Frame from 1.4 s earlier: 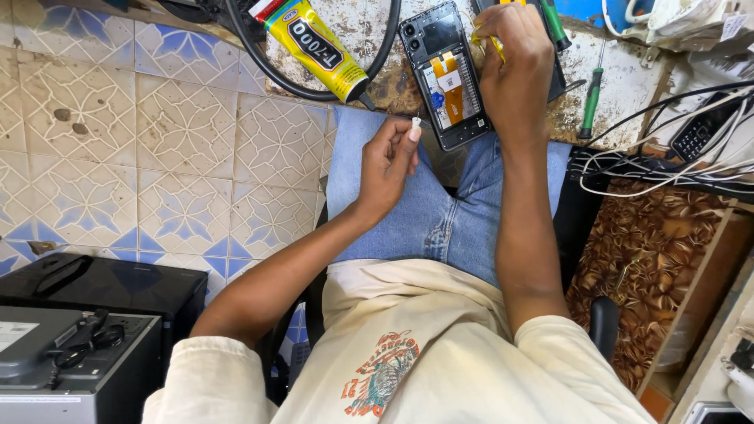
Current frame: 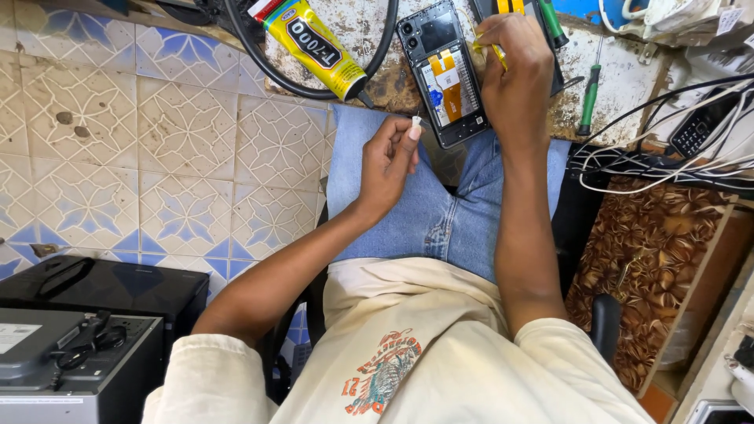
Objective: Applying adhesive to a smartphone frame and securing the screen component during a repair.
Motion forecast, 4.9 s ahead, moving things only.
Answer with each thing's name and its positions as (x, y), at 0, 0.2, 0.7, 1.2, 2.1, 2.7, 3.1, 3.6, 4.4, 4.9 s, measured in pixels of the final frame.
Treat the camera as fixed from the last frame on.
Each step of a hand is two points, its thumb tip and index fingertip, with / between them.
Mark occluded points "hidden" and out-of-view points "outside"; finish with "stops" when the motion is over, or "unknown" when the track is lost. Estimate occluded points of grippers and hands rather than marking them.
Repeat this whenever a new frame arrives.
small yellow T-8000 glue tube: (495, 53) (495, 53) (496, 53) (498, 57) (531, 61) (545, 93) (548, 97) (549, 109) (569, 116) (449, 118)
small white glue cap: (416, 122) (416, 123) (417, 122) (416, 122) (419, 123) (416, 121) (416, 120) (410, 115) (385, 86) (385, 86)
left hand: (417, 132)/(423, 136) (417, 131)/(423, 136) (418, 132)/(422, 138) (418, 131)/(424, 137) (419, 134)/(425, 137) (417, 130)/(424, 135) (416, 131)/(424, 134) (409, 127)/(416, 135) (398, 120)/(414, 129) (431, 155)/(451, 151)
right hand: (502, 52)/(481, 46) (501, 50)/(481, 46) (497, 47)/(481, 41) (501, 53)/(484, 48) (523, 64)/(541, 41) (539, 90)/(554, 83) (521, 100)/(551, 85) (615, 87)/(560, 73) (622, 108)/(566, 87) (425, 189)/(438, 144)

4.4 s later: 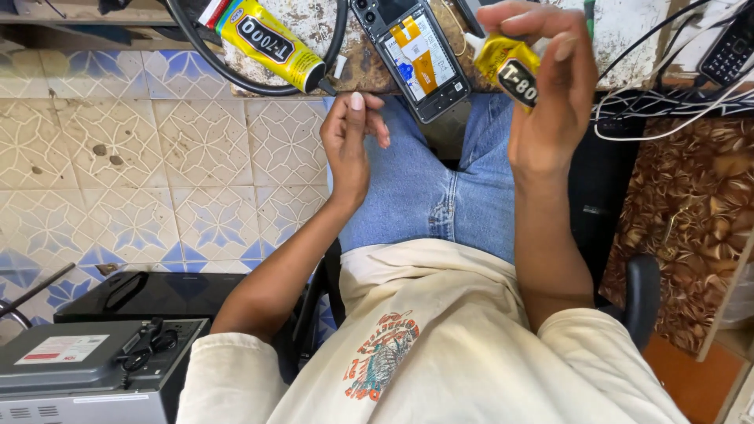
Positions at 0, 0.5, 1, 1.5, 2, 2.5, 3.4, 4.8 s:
small yellow T-8000 glue tube: (510, 66) (409, 89) (415, 114) (415, 111) (425, 115) (413, 108) (420, 129) (422, 122)
left hand: (356, 101)/(379, 107) (402, 131)/(426, 123) (407, 128)/(412, 113) (409, 129)/(403, 117) (419, 140)/(413, 129) (407, 132)/(402, 129) (425, 155)/(418, 145) (418, 144)/(417, 130)
right hand: (559, 46)/(509, 32) (391, 170)/(394, 120) (425, 159)/(416, 147) (429, 148)/(422, 141) (438, 138)/(455, 120) (425, 155)/(421, 136) (441, 150)/(441, 145) (426, 168)/(430, 157)

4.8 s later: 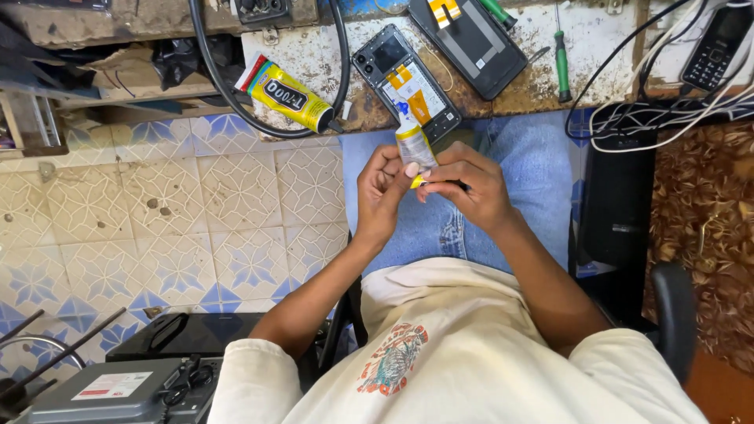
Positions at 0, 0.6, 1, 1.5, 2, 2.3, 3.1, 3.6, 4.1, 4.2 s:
small yellow T-8000 glue tube: (415, 147) (418, 156) (416, 159) (428, 155) (473, 86) (454, 65) (441, 59) stops
left hand: (414, 166)/(412, 155) (421, 181)/(415, 164) (416, 175)/(414, 171) (420, 171)/(425, 171) (380, 147)/(398, 153) (369, 136)/(385, 142) (368, 135)/(381, 133) stops
right hand: (422, 186)/(424, 176) (423, 180)/(424, 173) (432, 175)/(439, 161) (435, 171)/(428, 141) (471, 94)/(471, 69) (451, 68)/(449, 51) (430, 62)/(436, 45) stops

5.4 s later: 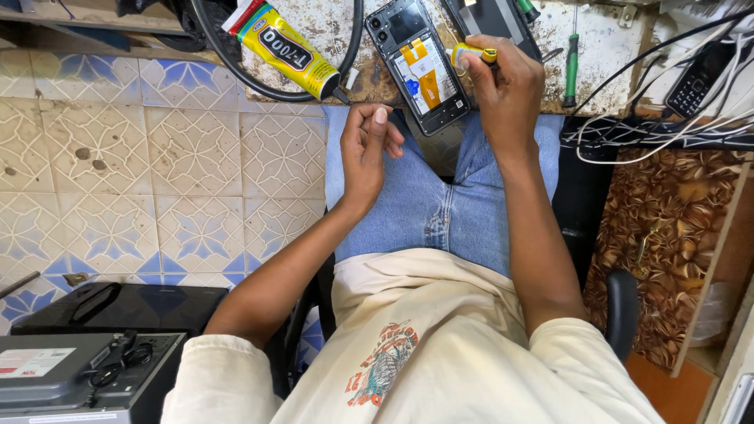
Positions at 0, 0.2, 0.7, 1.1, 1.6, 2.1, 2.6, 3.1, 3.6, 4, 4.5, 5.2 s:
small yellow T-8000 glue tube: (471, 55) (472, 57) (473, 60) (475, 65) (477, 68) (479, 73) (481, 74) (483, 80) (484, 85) (487, 90) (489, 94) (491, 98)
right hand: (464, 53)/(466, 41) (463, 55)/(465, 45) (467, 58)/(466, 49) (471, 62)/(469, 51) (472, 68)/(472, 56) (474, 71)/(473, 59) (475, 71)/(477, 61) (477, 77)/(478, 66) (479, 82)/(481, 70) (481, 86)/(484, 74) (483, 90)/(485, 78) (484, 96)/(488, 84)

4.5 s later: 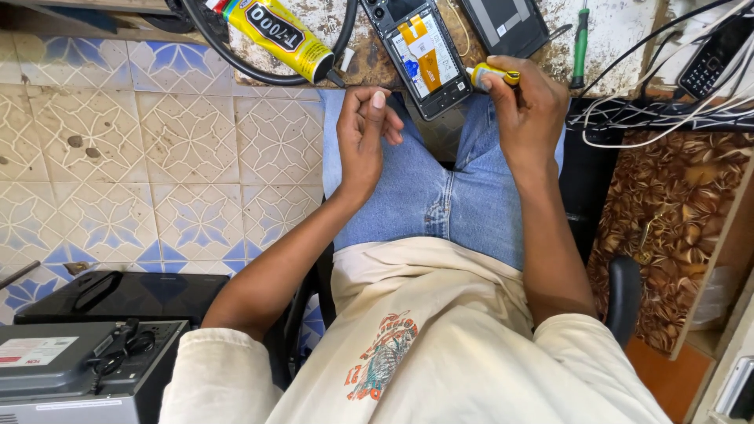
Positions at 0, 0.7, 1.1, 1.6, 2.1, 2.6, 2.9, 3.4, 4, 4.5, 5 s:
small yellow T-8000 glue tube: (492, 77) (494, 81) (496, 85) (497, 88) (499, 92) (501, 95) (500, 97) (500, 99) (497, 102) (493, 104) (487, 107)
right hand: (486, 73)/(488, 59) (487, 79)/(491, 65) (490, 84)/(493, 70) (493, 86)/(494, 73) (494, 91)/(495, 79) (496, 93)/(496, 81) (495, 95)/(496, 83) (495, 96)/(495, 87) (491, 100)/(491, 89) (488, 103)/(488, 92) (483, 106)/(483, 95)

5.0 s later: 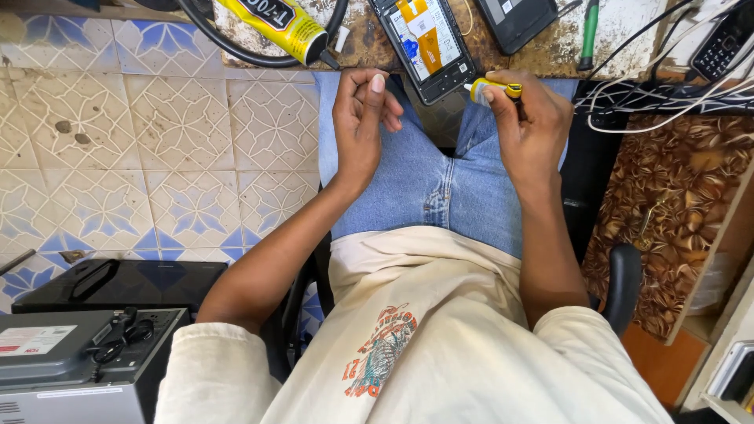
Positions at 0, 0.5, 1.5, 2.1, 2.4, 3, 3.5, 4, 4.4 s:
small yellow T-8000 glue tube: (492, 91) (486, 93) (472, 102) (466, 106) (463, 108) (457, 109) (453, 106) (451, 102) (450, 96)
right hand: (488, 90)/(488, 78) (483, 91)/(482, 80) (469, 100)/(469, 86) (462, 103)/(462, 91) (460, 104)/(458, 93) (453, 106)/(452, 94) (451, 103)/(449, 90) (447, 97)/(445, 86) (448, 93)/(445, 82)

